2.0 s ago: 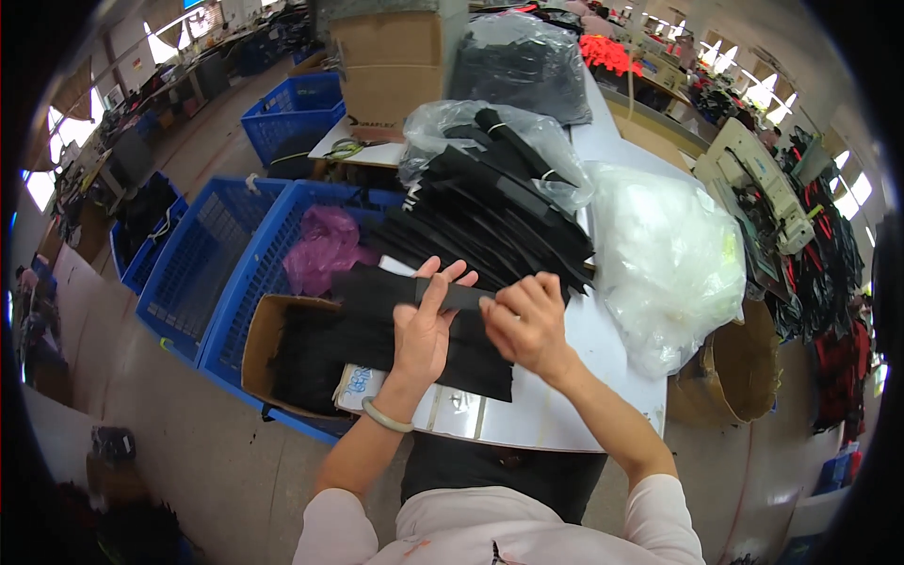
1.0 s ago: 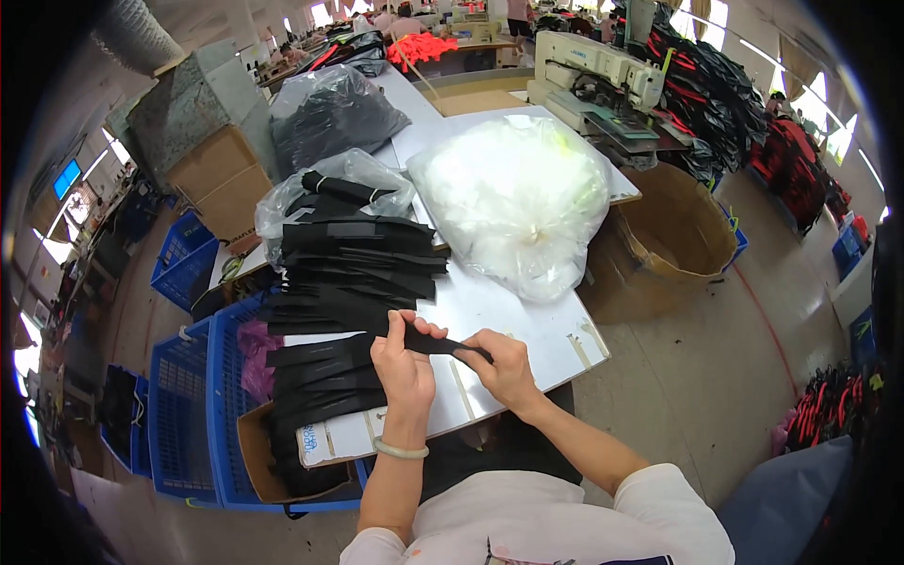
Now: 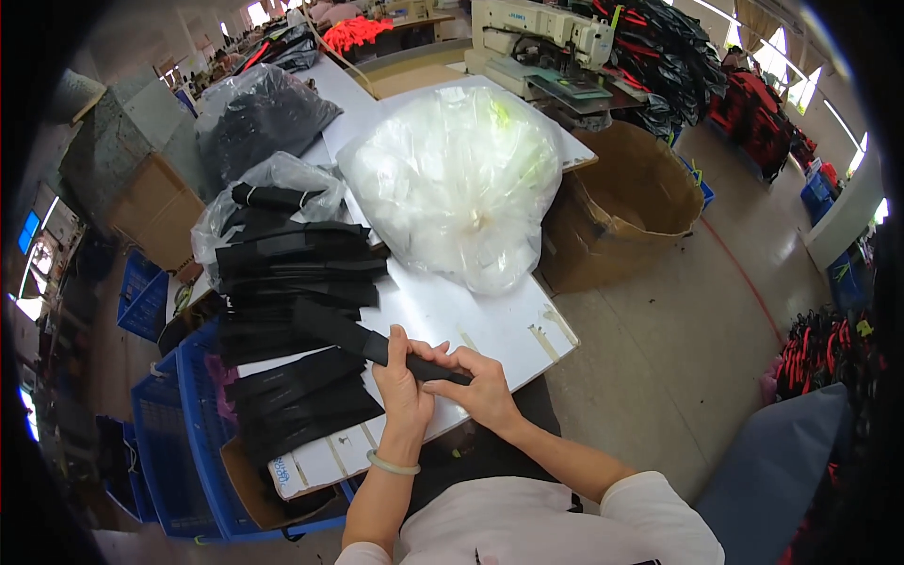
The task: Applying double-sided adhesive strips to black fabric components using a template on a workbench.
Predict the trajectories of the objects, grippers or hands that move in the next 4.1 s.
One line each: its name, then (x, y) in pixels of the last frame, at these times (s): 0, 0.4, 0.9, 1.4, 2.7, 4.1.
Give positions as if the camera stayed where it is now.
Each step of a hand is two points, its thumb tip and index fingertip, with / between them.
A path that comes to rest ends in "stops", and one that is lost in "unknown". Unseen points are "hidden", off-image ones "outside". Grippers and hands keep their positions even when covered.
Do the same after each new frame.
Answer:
black fabric strip: (384, 350) (379, 365) (370, 353) (368, 365) stops
translucent white strip: hidden hidden (463, 282) (417, 345) (441, 400) hidden
left hand: (393, 328)/(412, 340) (386, 340)/(397, 366) (410, 342)/(415, 341) (413, 355)/(415, 345) (344, 338)/(376, 348) (340, 336)/(367, 356)
right hand: (428, 384)/(436, 364) (497, 252)/(488, 246) (461, 269)/(463, 267) (431, 340)/(429, 333) (428, 402)/(438, 385) (426, 420)/(417, 390)

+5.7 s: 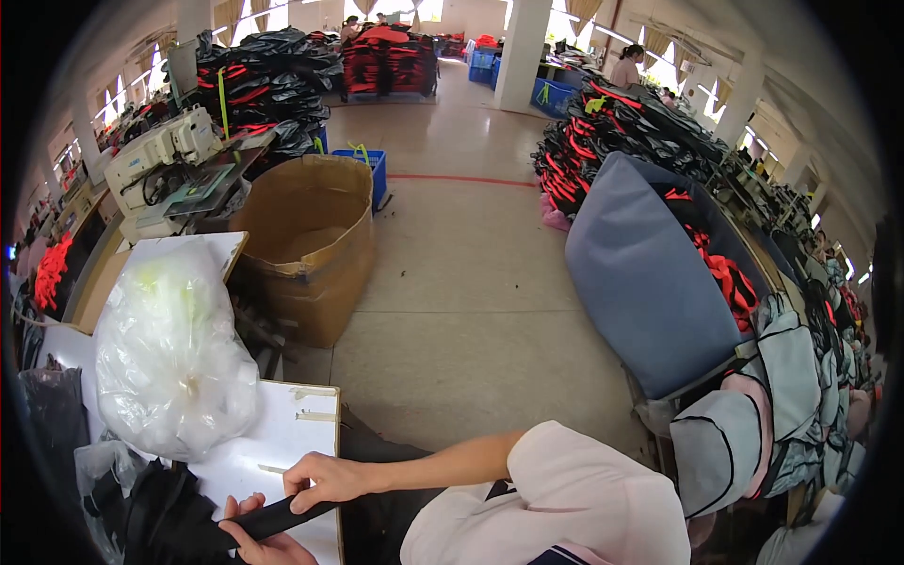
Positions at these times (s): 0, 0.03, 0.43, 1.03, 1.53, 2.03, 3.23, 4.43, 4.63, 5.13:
black fabric strip: (261, 523) (262, 524) (275, 498) (318, 501) (322, 501) (324, 503) stops
left hand: (221, 525)/(232, 498) (221, 531)/(231, 501) (362, 548)/(338, 538) (349, 502)/(314, 484) (354, 500)/(320, 483) (358, 498)/(320, 481) (349, 497)/(323, 481) (349, 494)/(322, 478) (355, 487)/(323, 476) (358, 484)/(327, 469)
right hand: (298, 511)/(303, 505) (296, 510)/(301, 503) (288, 466)/(279, 464) (350, 461)/(328, 457) (349, 457)/(329, 455) unknown

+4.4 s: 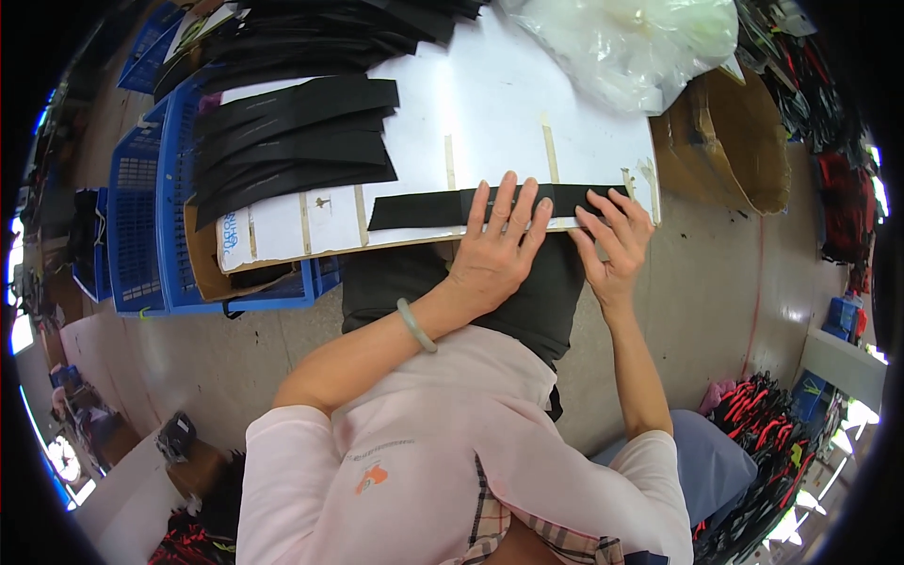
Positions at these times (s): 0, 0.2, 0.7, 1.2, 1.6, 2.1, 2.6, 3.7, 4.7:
black fabric strip: (497, 205) (495, 205) (495, 209) (451, 238) hidden hidden hidden hidden hidden
black fabric strip: hidden hidden (295, 104) (295, 104) (295, 104) (282, 119) (253, 89) (431, 74) (436, 111)
left hand: (524, 240)/(545, 205) (533, 246)/(547, 205) (537, 248)/(556, 210) (510, 271)/(514, 245) (295, 142)/(290, 125) (346, 121)/(313, 96) (219, 85)/(237, 62) (407, 11)/(453, 39) (469, 63)/(461, 112)
right hand: (575, 229)/(580, 209) (457, 217)/(458, 193) (409, 217)/(428, 210) (521, 127)/(518, 132) (445, 66)/(441, 70) (308, 91)/(315, 81) (283, 97)/(278, 93) (510, 124)/(523, 116) (629, 77)/(626, 73)

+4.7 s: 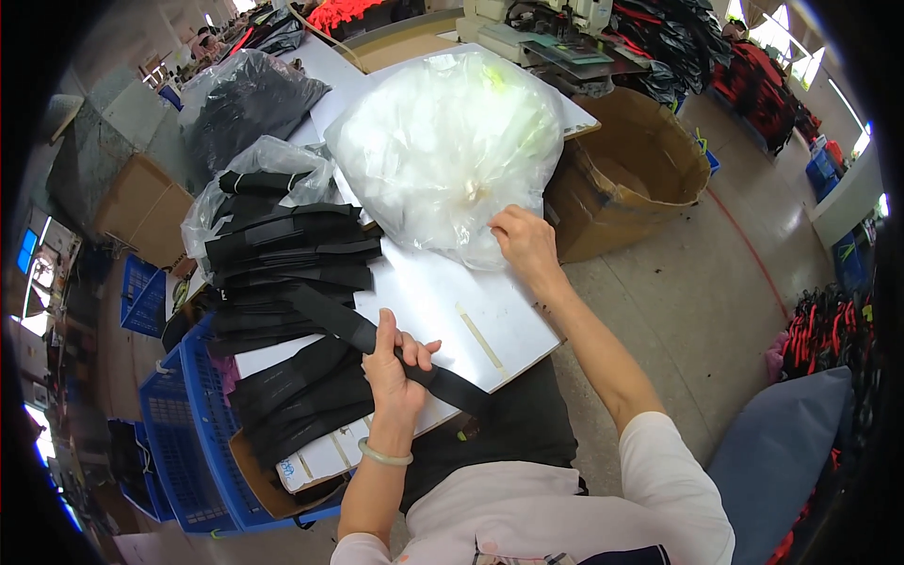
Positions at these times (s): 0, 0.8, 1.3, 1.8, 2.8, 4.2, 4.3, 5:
black fabric strip: (384, 343) (436, 273) (372, 320) (353, 348) (363, 353) (406, 382) (413, 379) (463, 361)
translucent white strip: hidden (482, 222) (431, 319) (371, 338) (429, 375) hidden hidden hidden
left hand: (383, 309)/(396, 343) (452, 248)/(452, 239) (419, 321)/(415, 306) (326, 325)/(356, 344) (311, 322)/(352, 343) (413, 395)/(432, 404) (400, 402)/(437, 407) (482, 427)/(472, 403)
right hand: (499, 227)/(496, 224) (499, 199)/(495, 197) (422, 312)/(425, 287) (404, 362)/(424, 350) (432, 387)/(441, 379) (458, 410)/(465, 405) (459, 409)/(464, 402) (490, 352)/(486, 345)

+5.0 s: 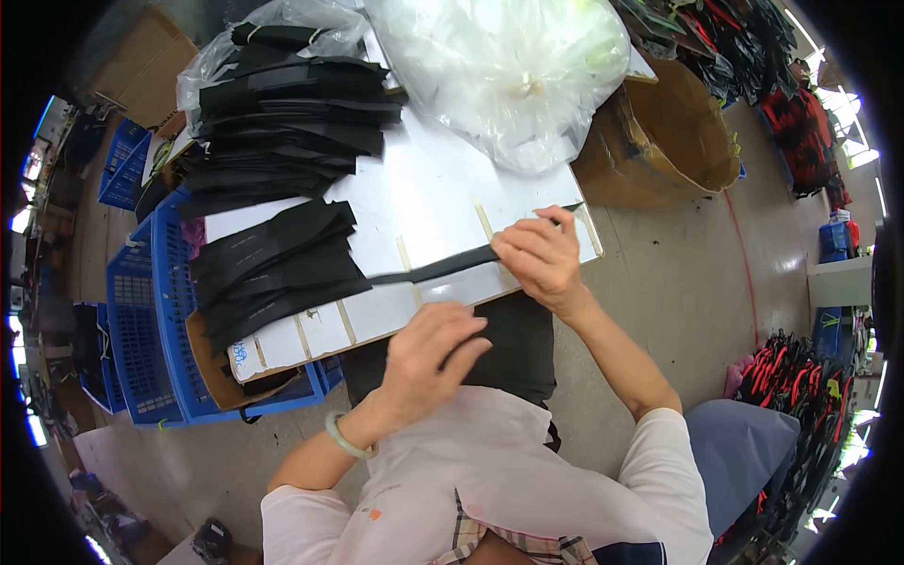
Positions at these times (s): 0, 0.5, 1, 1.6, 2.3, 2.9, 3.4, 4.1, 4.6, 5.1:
black fabric strip: (469, 258) (458, 280) (459, 282) (459, 280) (459, 278) (452, 282) (463, 280) (452, 284) (254, 240) hidden
left hand: (478, 340)/(473, 309) (472, 326)/(475, 270) (477, 321)/(485, 272) (478, 314)/(489, 267) (479, 307)/(487, 270) (489, 303)/(484, 266) (485, 310)/(490, 273) (498, 306)/(498, 268) (279, 268)/(273, 242) (314, 248)/(285, 234)
right hand: (503, 255)/(503, 246) (521, 294)/(512, 266) (522, 291)/(510, 265) (521, 289)/(513, 262) (524, 287)/(513, 263) (417, 298)/(413, 276) (381, 309)/(388, 297) (393, 302)/(401, 290) (448, 174)/(444, 178) (275, 202)/(282, 198)

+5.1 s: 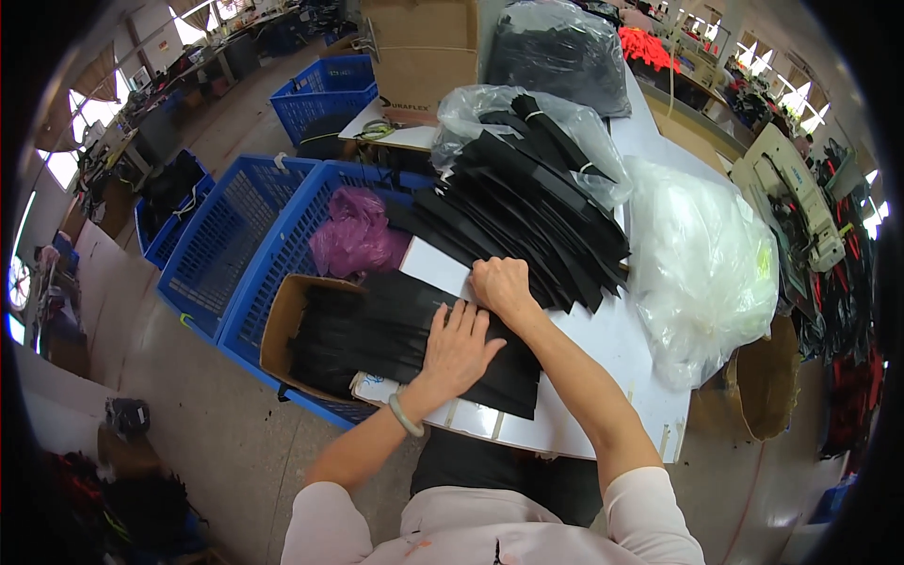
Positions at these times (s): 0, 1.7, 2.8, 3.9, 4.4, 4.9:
black fabric strip: (445, 299) (635, 347) (606, 367) (622, 392) (616, 394) (616, 388)
translucent white strip: hidden hidden hidden (660, 419) (625, 431) (627, 432)
left hand: (498, 343)/(483, 316) (642, 333)/(642, 333) (623, 334)/(618, 343) (619, 323)/(621, 357) (596, 315)/(604, 361) (591, 319)/(602, 362)
right hand: (477, 277)/(483, 278) (616, 398)/(637, 384) (706, 322)/(706, 325) (664, 439)/(668, 432) (631, 439)/(646, 440) (625, 437)/(643, 437)

